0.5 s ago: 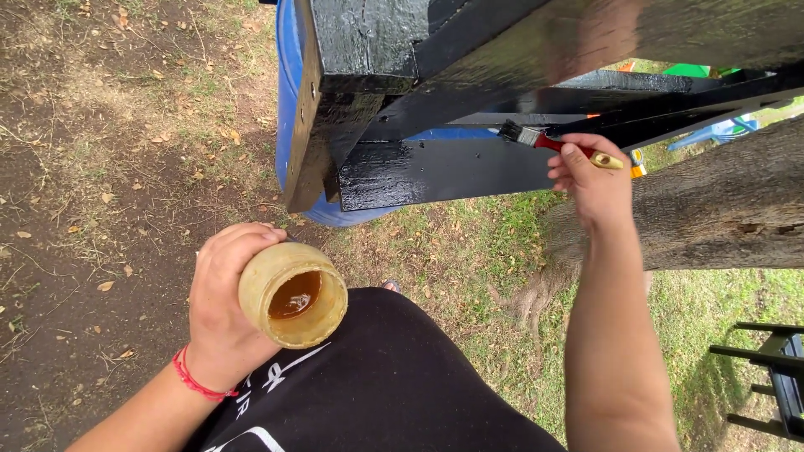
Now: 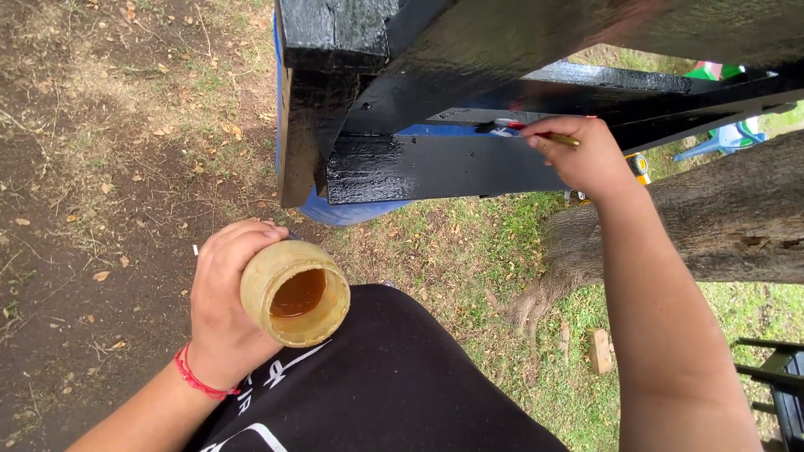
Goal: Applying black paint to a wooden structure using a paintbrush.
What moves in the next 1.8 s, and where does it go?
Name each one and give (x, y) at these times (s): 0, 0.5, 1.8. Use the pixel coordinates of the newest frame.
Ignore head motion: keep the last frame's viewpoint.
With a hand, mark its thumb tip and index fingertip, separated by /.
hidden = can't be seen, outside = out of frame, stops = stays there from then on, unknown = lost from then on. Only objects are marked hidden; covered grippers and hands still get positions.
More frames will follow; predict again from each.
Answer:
red-handled paintbrush: (529, 132) (538, 146) (450, 151)
yellowish jar of amber liquid: (294, 294) (322, 302) (301, 298)
left hand: (316, 287)/(277, 242) (340, 295)/(301, 252) (325, 294)/(280, 247)
right hand: (532, 141)/(523, 135) (538, 159)/(529, 148) (446, 166)/(440, 155)

